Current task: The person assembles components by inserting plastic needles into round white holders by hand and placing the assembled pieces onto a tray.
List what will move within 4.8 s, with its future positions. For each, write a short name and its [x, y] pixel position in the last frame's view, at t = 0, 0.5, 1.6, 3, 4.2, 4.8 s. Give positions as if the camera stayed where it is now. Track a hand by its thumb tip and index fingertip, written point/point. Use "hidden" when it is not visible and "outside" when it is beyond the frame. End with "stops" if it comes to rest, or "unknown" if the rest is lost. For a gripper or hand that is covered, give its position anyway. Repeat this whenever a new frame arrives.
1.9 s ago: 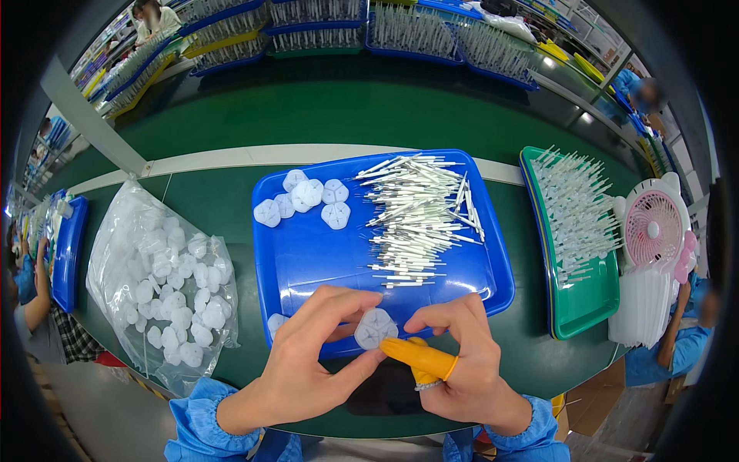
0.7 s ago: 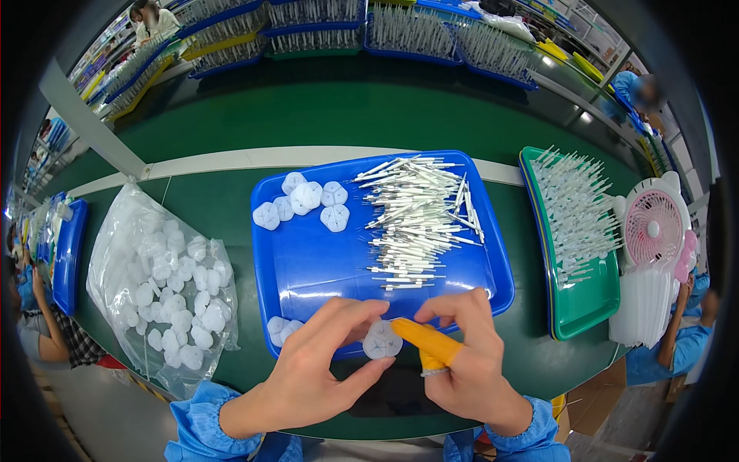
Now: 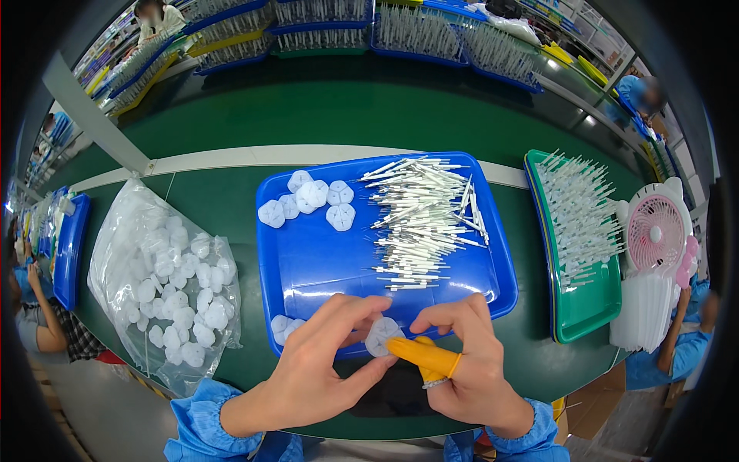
round white holder: [385, 337] [397, 356] [612, 273] stops
round white holder: [282, 327] [282, 327] [308, 320] [364, 314] [363, 315] [358, 310]
left hand: [389, 359]/[389, 301] [382, 385]/[378, 311] [302, 324]/[303, 313] [360, 324]/[362, 309] [360, 331]/[358, 313] [356, 319]/[356, 304]
right hand: [430, 378]/[399, 352] [405, 379]/[401, 355] [628, 286]/[633, 276] [406, 345]/[386, 321] [393, 339]/[378, 321] [420, 336]/[404, 313]

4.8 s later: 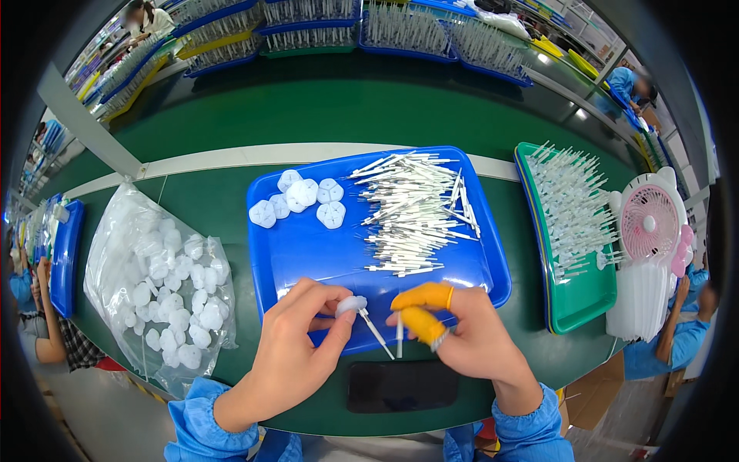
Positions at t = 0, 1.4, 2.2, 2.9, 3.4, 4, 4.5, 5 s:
white plastic needle: [376, 334] [378, 353] hidden hidden [362, 342] [364, 354] [376, 337] [373, 352]
white plastic needle: [400, 335] [374, 325] [374, 319] [365, 319] [374, 334] [376, 346] hidden hidden
left hand: [350, 315]/[350, 299] [360, 320]/[360, 315] [362, 329]/[355, 314] [355, 331]/[354, 316] [345, 316]/[345, 301] [352, 321]/[349, 306] [357, 329]/[348, 314] [352, 330]/[348, 315]
right hand: [414, 329]/[398, 307] [408, 342]/[382, 322] [396, 345]/[379, 319] [390, 348]/[378, 329] [435, 299]/[427, 283] [401, 346]/[373, 321] [404, 349]/[385, 321] [391, 355]/[377, 329]

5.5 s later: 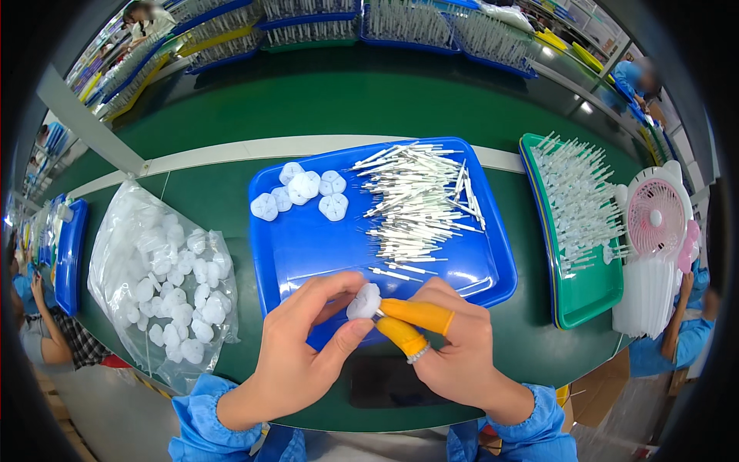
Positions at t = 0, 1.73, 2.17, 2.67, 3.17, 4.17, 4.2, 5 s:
round white holder: [364, 303] [374, 325] [374, 326] [376, 327] [372, 323] [590, 275] [592, 274] [606, 256]
round white holder: [289, 308] [289, 308] [289, 308] [289, 308] [289, 308] [297, 314] [299, 313] [334, 298]
left hand: [366, 325]/[358, 278] [382, 347]/[384, 292] [381, 348]/[383, 291] [383, 349]/[383, 290] [379, 345]/[381, 286] [291, 325]/[280, 302] [292, 326]/[281, 304] [325, 302]/[321, 294]
right hand: [397, 337]/[382, 306] [421, 364]/[393, 329] [427, 357]/[403, 331] [426, 353]/[403, 327] [420, 369]/[391, 345] [596, 281]/[599, 269] [605, 278]/[607, 266] [456, 299]/[459, 279]

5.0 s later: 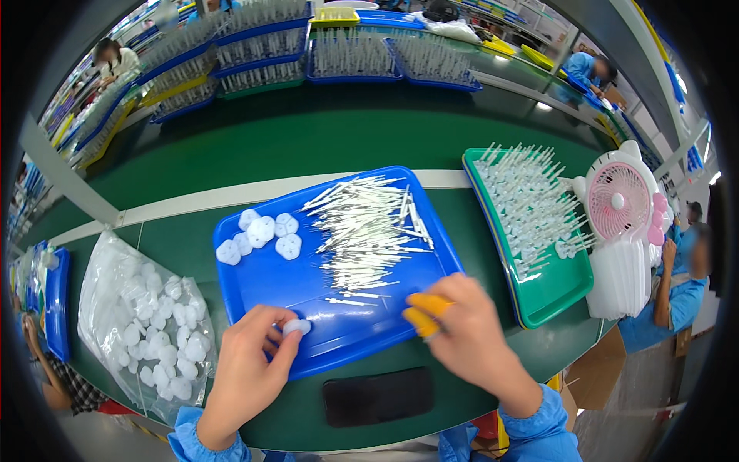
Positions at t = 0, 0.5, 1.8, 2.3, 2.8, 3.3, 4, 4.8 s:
round white holder: [297, 328] [306, 327] [327, 338] [328, 343] [307, 324] [320, 335] stops
white plastic needle: hidden [374, 305] [346, 344] [339, 348] [332, 351] [347, 368] hidden hidden
white plastic needle: hidden hidden hidden hidden [373, 311] [340, 350] [341, 341] [335, 336]
left hand: [293, 333]/[289, 326] [311, 332]/[305, 322] [337, 350]/[328, 338] [331, 358]/[329, 341] [307, 336]/[306, 322] [323, 344]/[322, 328] [330, 348]/[320, 337] [325, 348]/[320, 331]
right hand: [415, 317]/[415, 298] [408, 319]/[385, 301] [374, 370]/[354, 346] [363, 368]/[346, 350] [397, 323]/[380, 309] [379, 375]/[359, 358] [366, 361]/[344, 337] [364, 352]/[346, 334]

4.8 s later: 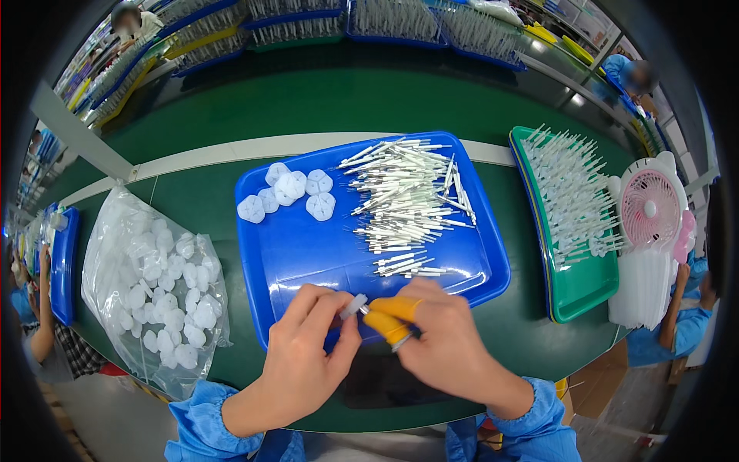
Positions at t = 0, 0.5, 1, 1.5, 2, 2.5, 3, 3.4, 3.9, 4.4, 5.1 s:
round white holder: [353, 306] [354, 303] [353, 307] [355, 310] [357, 309] [365, 321] [364, 318] [365, 318] [375, 327] stops
white plastic needle: [365, 310] [377, 336] [382, 326] hidden hidden hidden hidden hidden hidden hidden hidden
white plastic needle: hidden [396, 305] [379, 311] [369, 318] [367, 314] hidden hidden hidden hidden hidden hidden
left hand: [353, 321]/[350, 303] [347, 315]/[348, 302] [356, 320]/[350, 306] [356, 324]/[351, 309] [358, 327]/[353, 307] [374, 345]/[369, 290] [374, 341]/[364, 285] [372, 342]/[364, 287] [380, 348]/[379, 292] stops
right hand: [394, 330]/[377, 308] [421, 322]/[405, 302] [416, 338]/[390, 307] [398, 349]/[385, 327] [395, 343]/[384, 327] [408, 343]/[385, 318] [420, 352]/[390, 327] [427, 347]/[403, 324] [417, 355]/[390, 327] [420, 348]/[401, 319] [419, 349]/[396, 323]

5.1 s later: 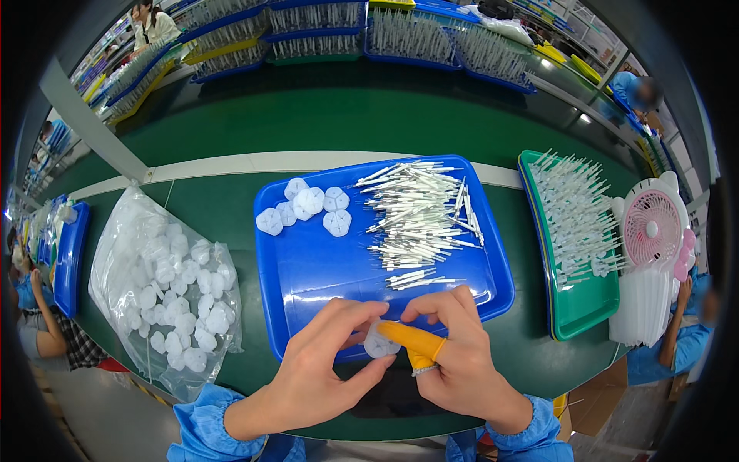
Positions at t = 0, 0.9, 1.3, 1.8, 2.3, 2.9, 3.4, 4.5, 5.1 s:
round white holder: [382, 340] [381, 332] [395, 326] [576, 297] [594, 264] hidden hidden hidden hidden
round white holder: [270, 222] [270, 222] [270, 222] [273, 230] [290, 248] [349, 303] [361, 312] [362, 322] [353, 308]
white plastic needle: hidden hidden hidden hidden hidden [407, 292] [378, 329] stops
left hand: [386, 359]/[386, 305] [386, 356]/[382, 296] [297, 243]/[283, 201] [262, 239]/[262, 230] [280, 251]/[281, 241] [345, 309]/[343, 299] [359, 321]/[358, 309] [360, 334]/[358, 320] [355, 320]/[353, 306]
right hand: [424, 362]/[403, 336] [426, 355]/[415, 333] [418, 341]/[417, 323] [592, 299]/[593, 290] [604, 266]/[605, 255] [427, 309]/[419, 293] [409, 351]/[381, 324] [397, 359]/[384, 334] [428, 305]/[427, 283]

